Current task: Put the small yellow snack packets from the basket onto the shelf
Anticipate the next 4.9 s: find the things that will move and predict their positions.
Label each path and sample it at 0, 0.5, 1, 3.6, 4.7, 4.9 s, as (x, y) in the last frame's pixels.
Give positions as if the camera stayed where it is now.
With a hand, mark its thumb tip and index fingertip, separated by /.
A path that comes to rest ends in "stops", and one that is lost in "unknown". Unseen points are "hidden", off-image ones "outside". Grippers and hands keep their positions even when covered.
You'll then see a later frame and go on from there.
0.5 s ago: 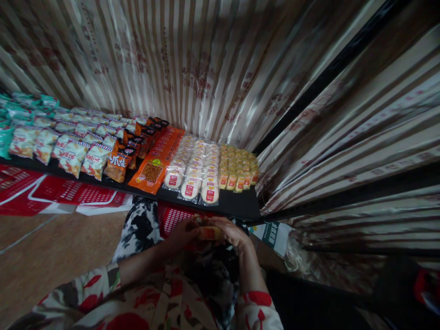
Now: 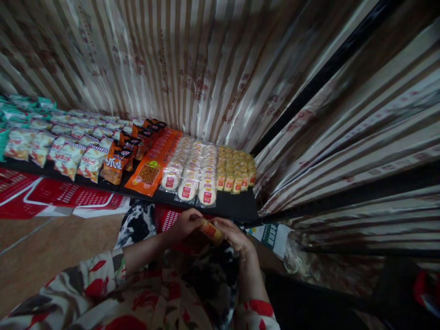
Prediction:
small yellow snack packet: (211, 231) (219, 220) (229, 213) (247, 185) stops
left hand: (202, 220)/(202, 219) (213, 209)/(217, 209) (228, 204)/(232, 202) (240, 200)/(245, 193) (216, 188)/(224, 187) (200, 180)/(205, 174)
right hand: (213, 222)/(208, 226) (223, 217)/(218, 218) (233, 212)/(231, 211) (245, 188)/(249, 185) (229, 184)/(230, 178) (210, 177)/(209, 171)

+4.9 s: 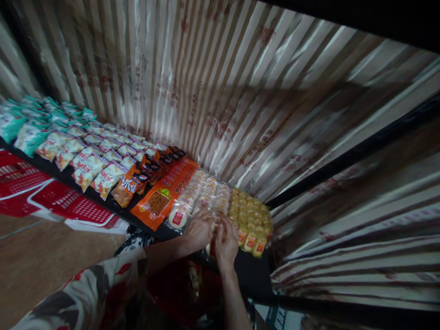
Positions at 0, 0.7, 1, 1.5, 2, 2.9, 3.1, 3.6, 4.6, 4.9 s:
left hand: (210, 226)/(216, 220) (195, 209)/(196, 198) (195, 208)/(196, 197) (195, 208)/(196, 197) (197, 206)/(198, 195) (195, 170)/(196, 169) (197, 170)/(198, 167) (199, 169)/(201, 167) (198, 171)/(200, 172) (196, 172)/(196, 173)
right hand: (222, 226)/(221, 218) (201, 211)/(200, 203) (201, 213)/(200, 204) (200, 212)/(201, 204) (201, 207)/(202, 199) (213, 176)/(210, 174) (213, 174)/(211, 172) (209, 173)/(206, 172) (209, 175)/(207, 176) (209, 176)/(207, 177)

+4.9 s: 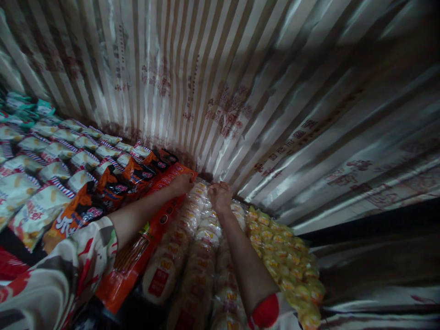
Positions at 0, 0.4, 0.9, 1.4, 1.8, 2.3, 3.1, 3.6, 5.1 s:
left hand: (192, 185)/(192, 186) (190, 190)/(192, 192) (191, 188)/(193, 188) (188, 196)/(188, 198) (188, 194)/(190, 196) (184, 204)/(185, 204) (180, 207)/(180, 208) (177, 212)/(181, 213) (172, 218)/(174, 216)
right hand: (211, 189)/(208, 190) (208, 191)/(206, 193) (207, 195)/(203, 194) (206, 198)/(203, 198) (206, 202)/(202, 202) (205, 204)/(203, 203) (205, 210)/(201, 209) (199, 220)/(197, 216) (196, 228)/(195, 228)

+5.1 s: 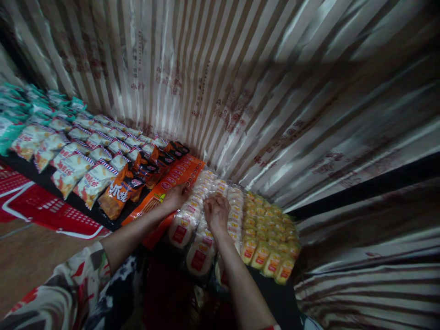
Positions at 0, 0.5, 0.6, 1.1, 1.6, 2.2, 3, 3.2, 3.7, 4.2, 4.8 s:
left hand: (188, 193)/(189, 193) (183, 205)/(185, 203) (183, 205)/(185, 204) (182, 202)/(185, 201) (176, 210)/(178, 213) (176, 208)/(178, 208) (183, 229)/(185, 225) (192, 243)/(192, 239) (199, 270)/(202, 265) (210, 233)/(211, 233) (218, 186)/(218, 185)
right hand: (206, 202)/(205, 203) (202, 211)/(200, 210) (200, 212)/(198, 212) (200, 211)/(197, 213) (200, 211)/(198, 211) (190, 222)/(191, 220) (221, 253)/(218, 247) (224, 260)/(222, 254) (224, 257)/(219, 249) (229, 221)/(223, 217) (232, 191)/(228, 188)

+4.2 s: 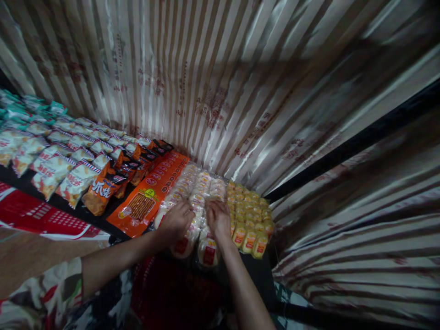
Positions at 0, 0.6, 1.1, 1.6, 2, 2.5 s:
left hand: (192, 218)/(194, 219) (201, 178)/(202, 177) (199, 185)/(200, 186) (198, 183)/(201, 181) (199, 182)/(202, 179) (199, 183)/(201, 183)
right hand: (210, 207)/(205, 205) (215, 181)/(211, 179) (210, 188)/(206, 188) (210, 187)/(206, 187) (211, 186)/(208, 186) (210, 183)/(208, 183)

